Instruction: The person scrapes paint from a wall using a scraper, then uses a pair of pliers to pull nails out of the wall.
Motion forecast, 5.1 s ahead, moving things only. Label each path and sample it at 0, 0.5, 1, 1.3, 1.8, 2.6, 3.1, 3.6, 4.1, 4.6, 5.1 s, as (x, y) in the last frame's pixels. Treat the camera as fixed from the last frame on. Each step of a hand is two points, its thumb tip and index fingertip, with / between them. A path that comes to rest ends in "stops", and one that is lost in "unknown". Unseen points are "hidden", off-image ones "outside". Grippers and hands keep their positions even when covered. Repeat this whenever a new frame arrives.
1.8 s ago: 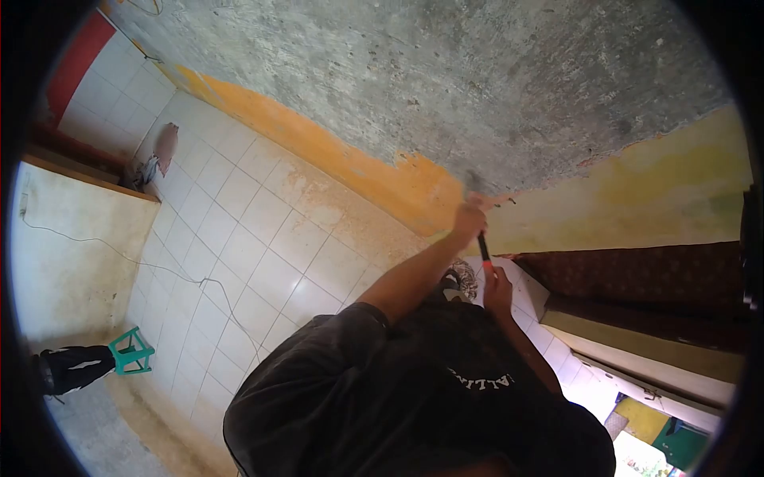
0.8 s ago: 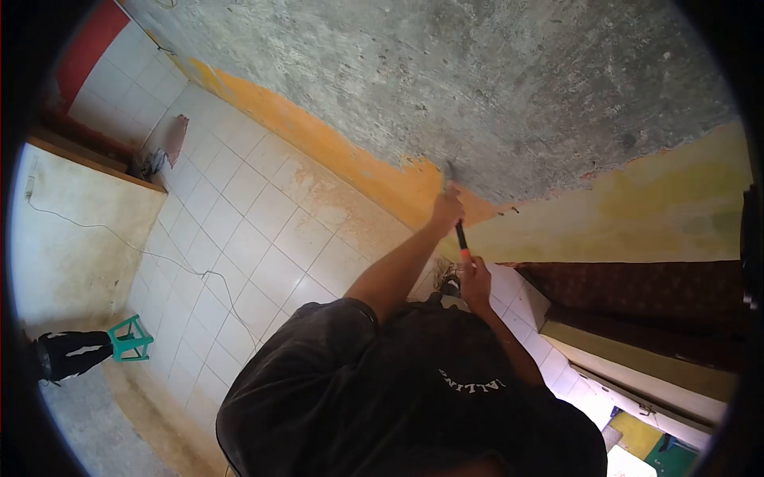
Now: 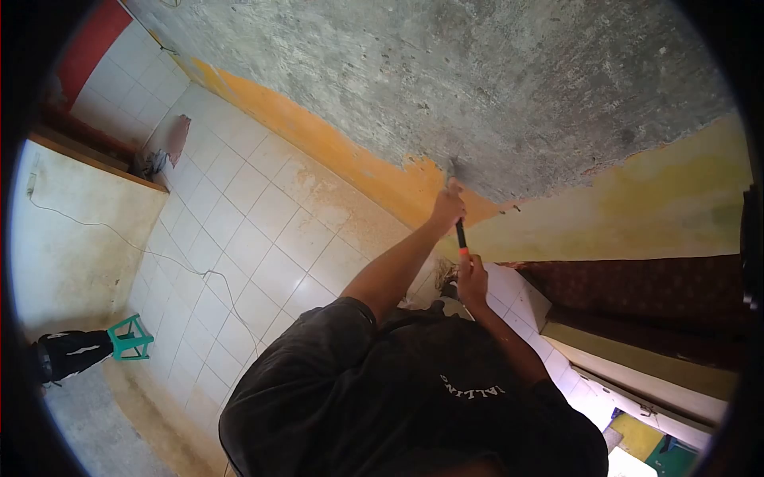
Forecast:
long paint scraper with black and orange handle: (460, 225) (456, 228) (482, 238) (476, 236) (447, 218) (434, 212) (431, 210) (448, 223) (425, 200) (425, 205) (438, 217)
left hand: (454, 180)/(462, 193) (451, 183)/(460, 197) (473, 195)/(480, 203) (469, 198)/(475, 204) (441, 178)/(450, 189) (432, 170)/(440, 182) (436, 181)/(439, 184) (445, 182)/(451, 196) (427, 163)/(433, 171) (421, 164)/(430, 177) (437, 174)/(445, 187)
right hand: (465, 256)/(466, 261) (462, 260)/(463, 265) (489, 268)/(483, 272) (483, 266)/(481, 268) (453, 248)/(454, 252) (438, 245)/(441, 249) (434, 239)/(438, 243) (445, 255)/(446, 256) (433, 232)/(437, 237) (429, 239)/(432, 242) (441, 250)/(439, 252)

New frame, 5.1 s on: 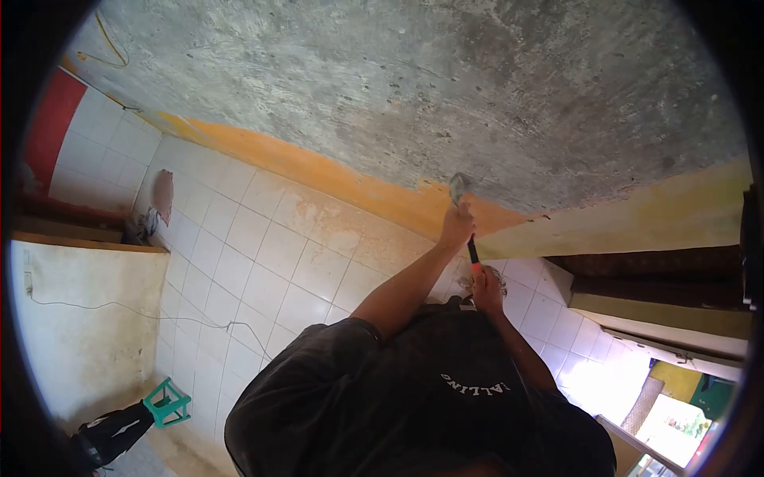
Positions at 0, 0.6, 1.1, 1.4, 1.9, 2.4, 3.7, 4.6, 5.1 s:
long paint scraper with black and orange handle: (470, 241) (469, 241) (447, 221) (502, 258) (557, 271) (559, 268) (547, 271) (538, 266) (535, 275)
left hand: (462, 198)/(471, 208) (463, 197)/(472, 208) (430, 179)/(443, 190) (494, 214)/(502, 223) (544, 229)/(552, 235) (539, 228)/(551, 233) (527, 226)/(536, 234) (521, 222)/(526, 235) (528, 228)/(530, 237)
right hand: (479, 272)/(476, 273) (479, 270)/(479, 269) (464, 256)/(469, 256) (502, 291)/(500, 287) (571, 303)/(562, 296) (574, 300)/(569, 293) (557, 298)/(554, 291) (549, 292)/(549, 284) (540, 300)/(538, 295)

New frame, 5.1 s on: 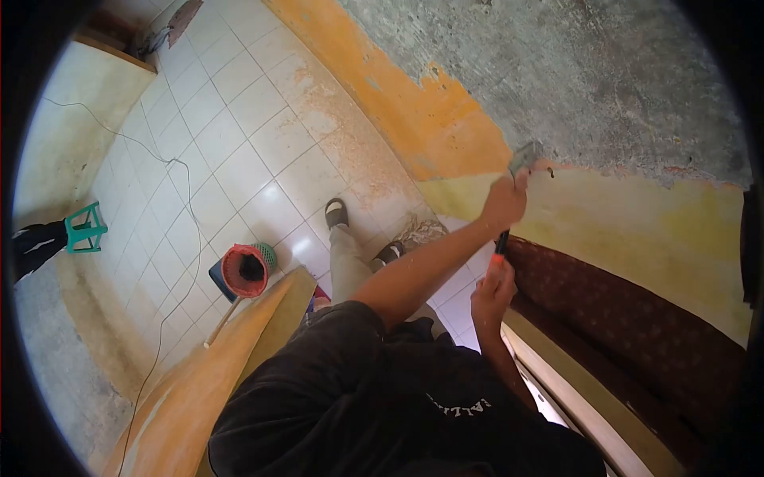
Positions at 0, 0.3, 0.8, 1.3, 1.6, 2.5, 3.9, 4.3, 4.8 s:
long paint scraper with black and orange handle: (504, 231) (496, 217) (497, 219) (487, 198) (488, 192) (486, 188) (471, 172) (461, 155) (458, 157)
left hand: (524, 171)/(519, 189) (512, 159)/(505, 178) (515, 167)/(511, 179) (501, 147)/(500, 160) (495, 130)/(494, 153) (496, 134)/(497, 149) (484, 116)/(480, 137) (469, 100)/(472, 120) (467, 97)/(467, 117)
right hand: (495, 263)/(493, 258) (489, 252)/(488, 248) (483, 255)/(483, 249) (481, 234)/(481, 229) (483, 229)/(486, 224) (480, 230)/(479, 224) (468, 207)/(470, 206) (459, 192)/(461, 190) (451, 190)/(452, 190)

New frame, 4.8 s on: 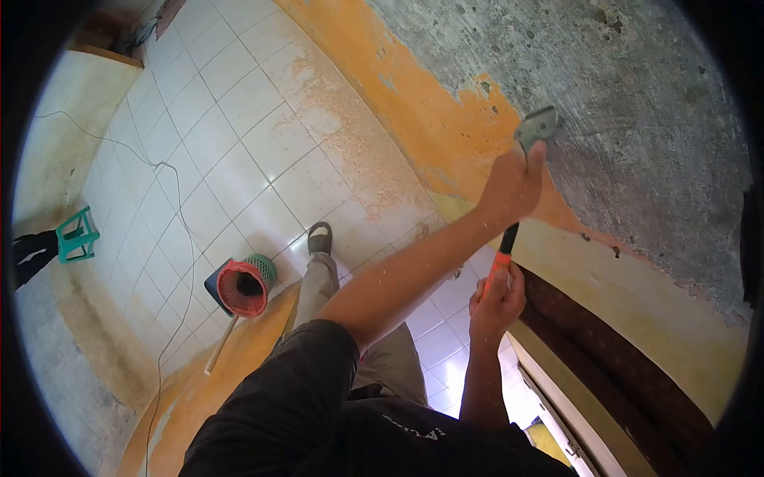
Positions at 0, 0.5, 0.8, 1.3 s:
long paint scraper with black and orange handle: (514, 222) (514, 217) (508, 230) (566, 324)
left hand: (539, 141)/(529, 163) (540, 134)/(538, 157) (530, 153)/(533, 172) (590, 271)/(590, 286)
right hand: (500, 264)/(498, 257) (502, 262)/(502, 253) (486, 281)/(491, 263) (548, 369)/(544, 357)

